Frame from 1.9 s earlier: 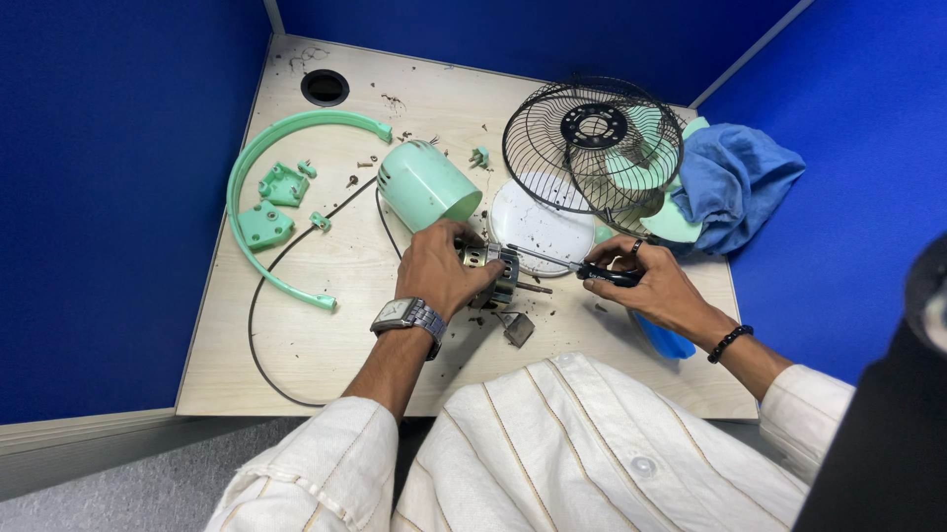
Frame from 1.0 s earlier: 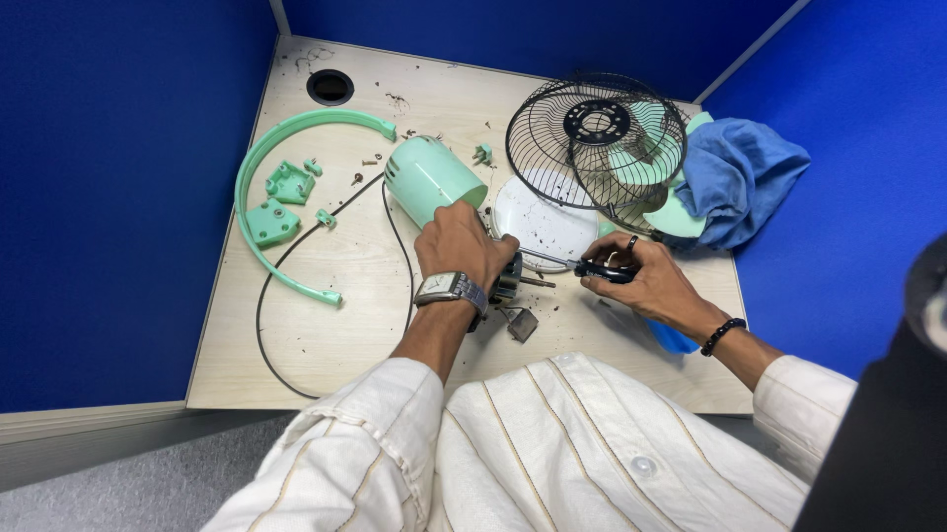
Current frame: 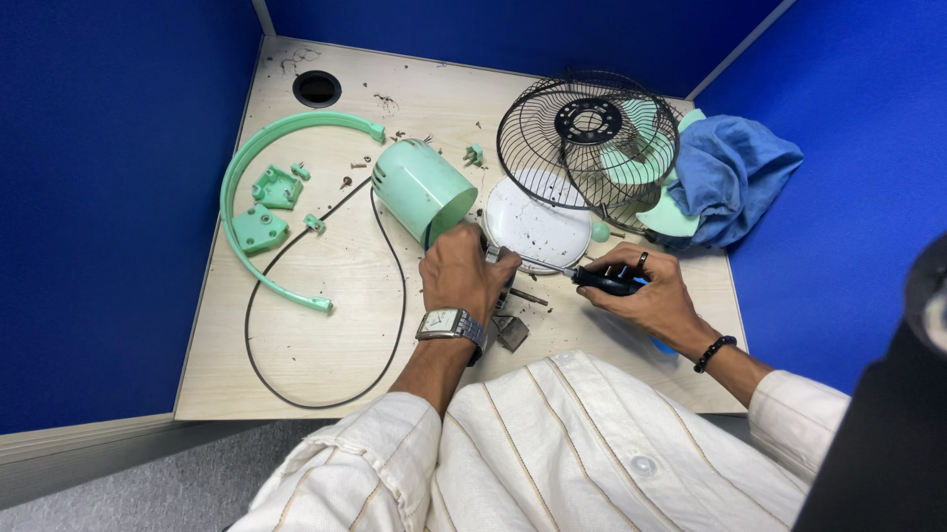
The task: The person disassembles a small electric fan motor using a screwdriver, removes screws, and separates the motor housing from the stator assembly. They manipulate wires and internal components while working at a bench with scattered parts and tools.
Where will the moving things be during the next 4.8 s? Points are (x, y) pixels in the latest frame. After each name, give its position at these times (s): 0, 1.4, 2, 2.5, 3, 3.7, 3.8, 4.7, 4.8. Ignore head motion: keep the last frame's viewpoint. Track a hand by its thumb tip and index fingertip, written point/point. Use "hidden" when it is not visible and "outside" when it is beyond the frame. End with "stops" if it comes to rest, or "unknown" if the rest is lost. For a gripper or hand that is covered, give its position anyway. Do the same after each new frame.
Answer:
black-handled screwdriver: (579, 275) (574, 276) (575, 282) (573, 285) (574, 286) (571, 277) (574, 284) (571, 296) (568, 294)
right hand: (586, 295)/(587, 272) (587, 290)/(579, 275) (584, 285)/(577, 292) (578, 282)/(591, 312) (576, 282)/(584, 311) (583, 284)/(577, 293) (578, 280)/(582, 305) (575, 279)/(570, 311) (567, 301)/(565, 294)

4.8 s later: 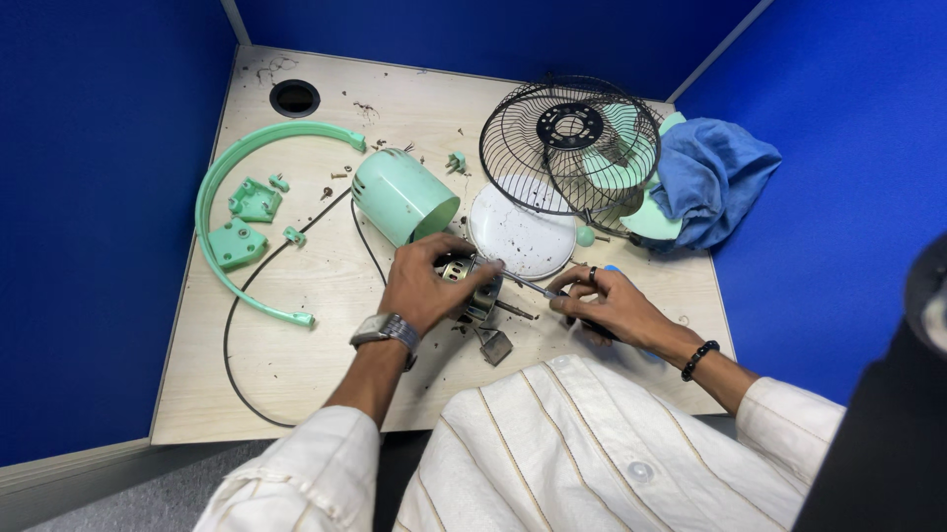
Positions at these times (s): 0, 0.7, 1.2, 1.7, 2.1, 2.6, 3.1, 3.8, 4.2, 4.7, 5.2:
black-handled screwdriver: (556, 299) (560, 300) (559, 294) (560, 292) (561, 294) (561, 297) (553, 284) (562, 291) (574, 265) (494, 235) (562, 147)
metal fan motor: (471, 290) (468, 291) (469, 295) (469, 290) (471, 292) (467, 291) (469, 287) (472, 290) (465, 288) (472, 281) (496, 195)
mint green cylindrical motor housing: (404, 197) (404, 197) (404, 197) (404, 197) (404, 197) (404, 197) (404, 197) (404, 197) (404, 197) (419, 195) (391, 176)
left hand: (492, 272)/(465, 252) (466, 254)/(455, 236) (468, 258)/(452, 242) (467, 254)/(455, 237) (472, 261)/(456, 247) (487, 291)/(462, 257) (487, 289)/(464, 256) (490, 287)/(466, 255) (374, 192)/(327, 169) (437, 228)/(369, 151) (419, 181)/(333, 156)
right hand: (556, 305)/(554, 299) (559, 287)/(554, 323) (566, 296)/(567, 313) (570, 299)/(569, 309) (564, 312)/(572, 304) (565, 284)/(561, 312) (560, 289)/(565, 310) (563, 275)/(570, 304) (544, 326)/(578, 308) (458, 315)/(498, 261) (503, 201)/(536, 193)

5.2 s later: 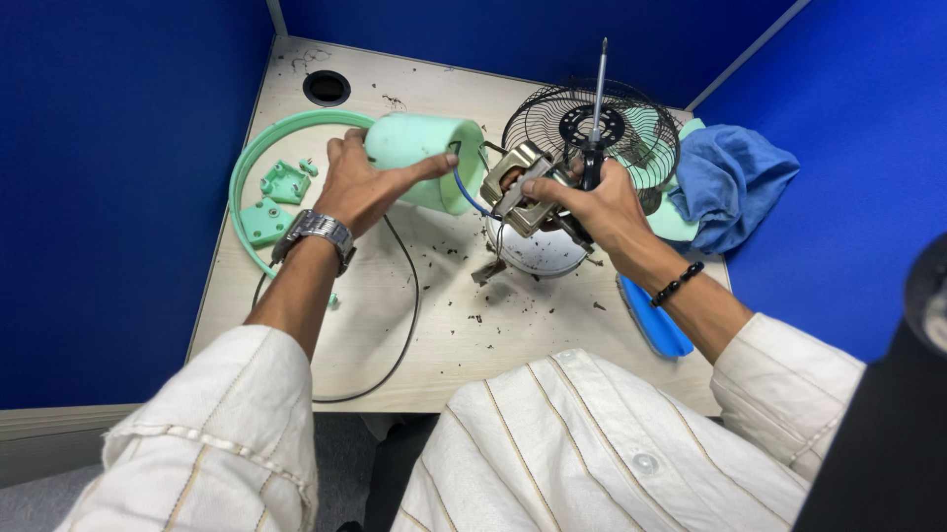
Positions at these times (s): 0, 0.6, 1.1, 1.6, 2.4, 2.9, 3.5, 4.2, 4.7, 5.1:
black-handled screwdriver: (593, 143) (577, 110) (589, 80) (581, 99) (515, 133) (547, 173) (548, 169) (551, 154) (518, 139) (524, 128)
metal fan motor: (524, 188) (521, 167) (513, 116) (501, 143) (488, 207) (498, 220) (490, 206) (493, 192) (490, 206) (493, 204)
mint green cylindrical motor housing: (425, 160) (436, 193) (432, 211) (436, 201) (432, 203) (462, 203) (455, 199) (470, 194) (471, 206) (472, 206)
left hand: (449, 168)/(364, 141) (417, 165)/(381, 174) (439, 227)/(381, 194) (427, 223)/(389, 192) (457, 243)/(392, 183) (504, 258)/(407, 167) (479, 226)/(404, 160) (462, 170)/(433, 172) (462, 183)/(429, 188) (454, 189)/(427, 190)
right hand: (532, 193)/(564, 189) (534, 145)/(543, 156) (527, 110)/(537, 126) (501, 158)/(552, 128) (470, 217)/(522, 178) (491, 206)/(506, 213) (497, 212)/(521, 209) (509, 175)/(519, 193) (483, 224)/(529, 171) (484, 173)/(521, 178)

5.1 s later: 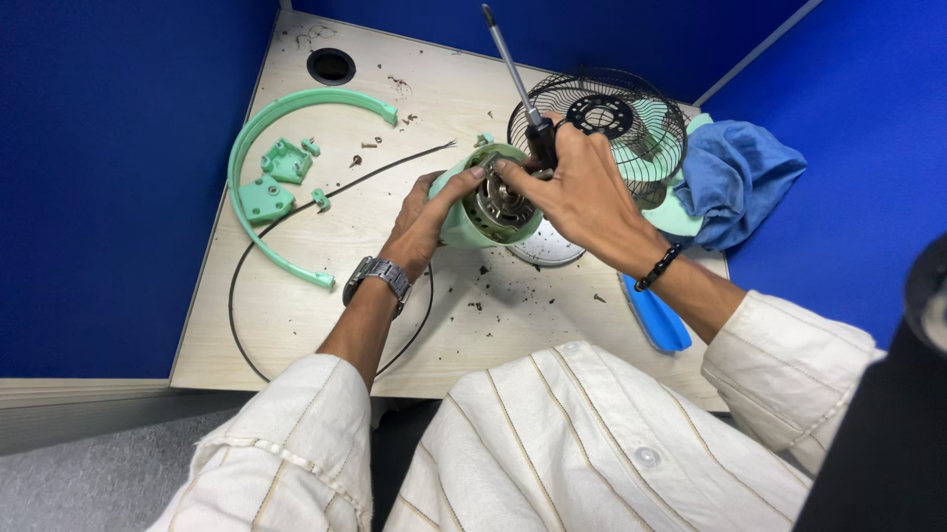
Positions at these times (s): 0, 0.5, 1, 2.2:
black-handled screwdriver: (536, 121) (526, 129) (549, 130) (570, 248)
mint green cylindrical motor housing: (479, 199) (481, 198) (477, 205) (523, 220)
left hand: (462, 182)/(432, 182) (457, 170)/(442, 173) (466, 190)/(447, 176) (552, 274)/(561, 131)
right hand: (494, 167)/(531, 172) (481, 183)/(528, 176) (487, 183)/(536, 185) (559, 202)/(543, 230)

